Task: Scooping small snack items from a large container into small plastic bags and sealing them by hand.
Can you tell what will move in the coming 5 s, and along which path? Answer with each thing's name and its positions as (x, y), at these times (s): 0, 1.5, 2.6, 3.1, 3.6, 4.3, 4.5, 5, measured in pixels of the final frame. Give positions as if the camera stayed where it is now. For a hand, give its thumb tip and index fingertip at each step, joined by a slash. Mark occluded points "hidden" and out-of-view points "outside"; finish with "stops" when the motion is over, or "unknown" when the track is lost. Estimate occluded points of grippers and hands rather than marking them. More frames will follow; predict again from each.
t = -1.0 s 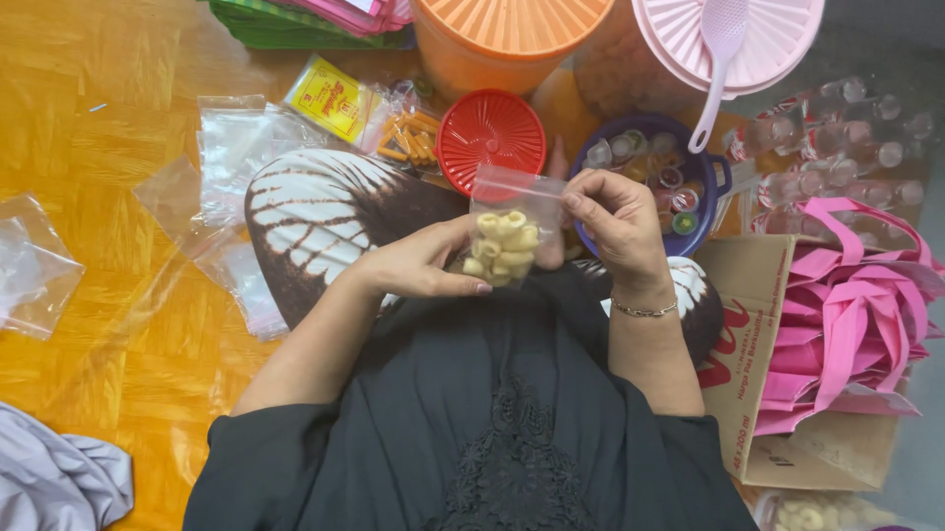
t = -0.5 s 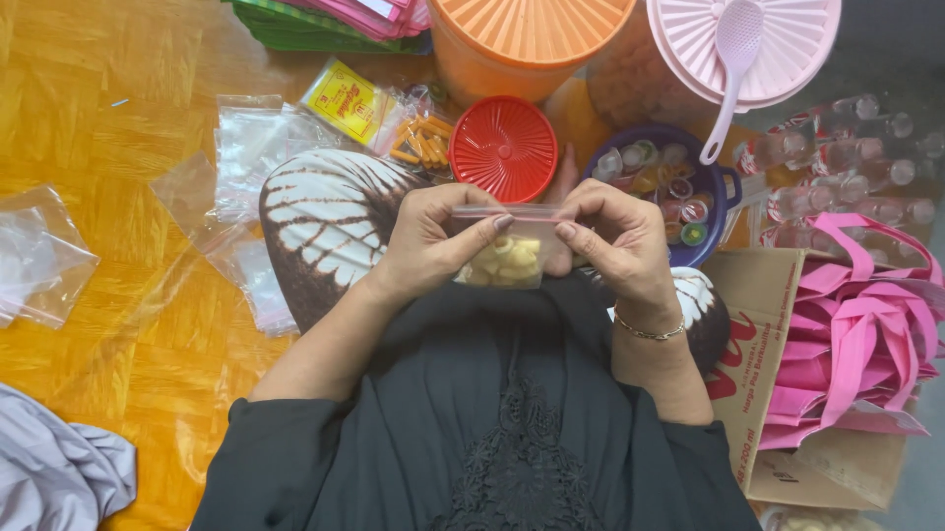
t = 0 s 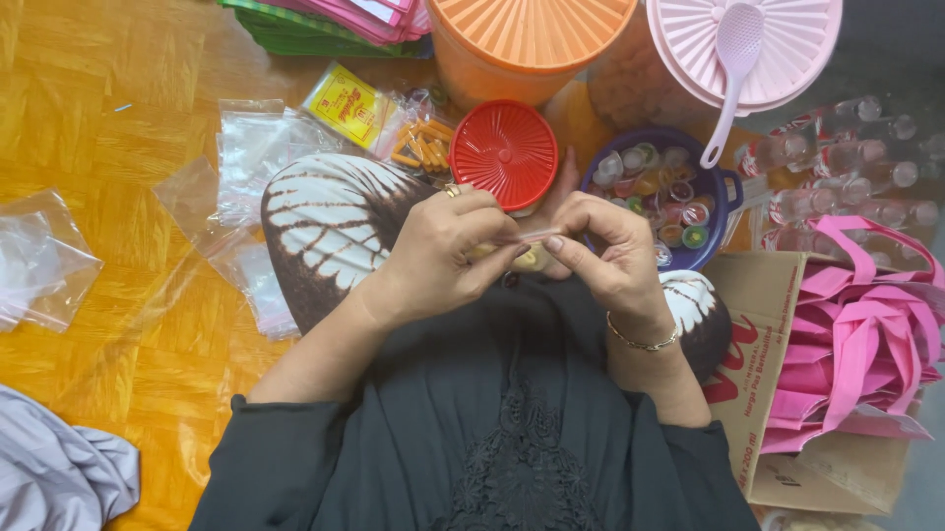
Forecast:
small zip bag of pale yellow snacks: (517, 254) (543, 262) (526, 270) (527, 272) (533, 261) (525, 267) (531, 258) (526, 232)
left hand: (521, 247)/(516, 242) (547, 261)/(546, 268) (544, 273)/(537, 279) (536, 261)/(524, 268) (520, 243)/(514, 241) (524, 220)/(516, 218) (528, 226)/(526, 222) (508, 181)/(521, 193)
right hand: (545, 244)/(548, 249) (557, 260)/(561, 260) (540, 272)/(552, 272) (535, 260)/(553, 262) (587, 249)/(596, 259) (585, 240)/(587, 234) (583, 234)/(589, 247) (572, 211)/(578, 227)

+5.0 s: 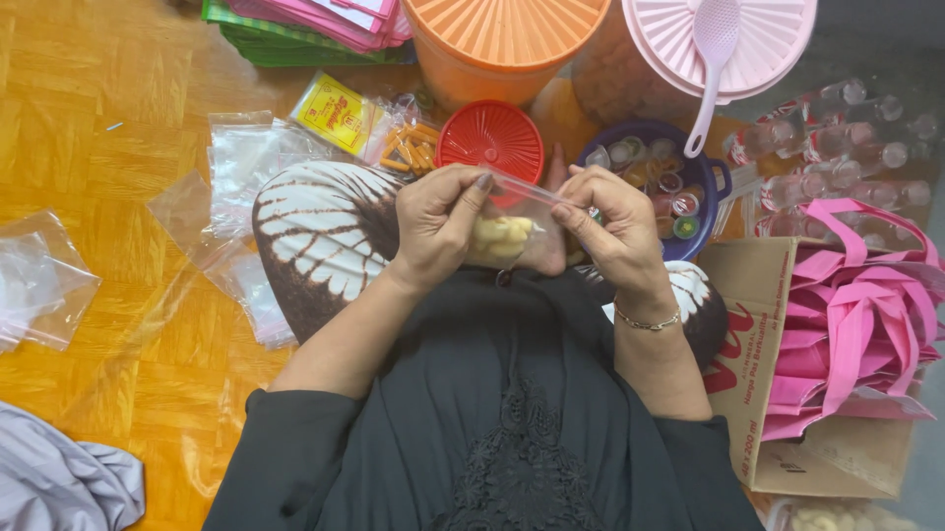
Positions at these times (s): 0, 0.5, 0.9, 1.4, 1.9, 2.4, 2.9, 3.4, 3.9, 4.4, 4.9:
small zip bag of pale yellow snacks: (509, 227) (455, 201) (330, 117) (345, 144) (297, 127) (285, 125) (287, 125) (352, 158) (334, 137) (347, 135) (342, 131)
small container with red lid: (490, 149) (490, 149) (490, 149) (492, 162) (511, 162) (533, 176) stops
small zip bag of orange snack sticks: (409, 146) (409, 146) (409, 146) (409, 146) (409, 146) (398, 161) (412, 138) (387, 111) (384, 107) (401, 157) (400, 173)
left hand: (488, 177)/(501, 188) (420, 144)/(419, 116) (334, 118)/(315, 102) (340, 147)/(322, 141) (295, 133)/(277, 139) (286, 138)/(262, 134) (288, 134)/(266, 123) (344, 162)/(343, 121) (317, 126)/(305, 127) (328, 132)/(305, 112) (324, 131)/(301, 119)
right hand: (553, 205)/(561, 220) (482, 173)/(480, 178) (457, 178)/(464, 145) (480, 218)/(481, 205) (457, 209)/(450, 190) (405, 179)/(418, 121) (412, 142)/(421, 128) (393, 125)/(382, 107) (387, 108)/(387, 91) (416, 164)/(420, 139) (397, 138)/(399, 125)

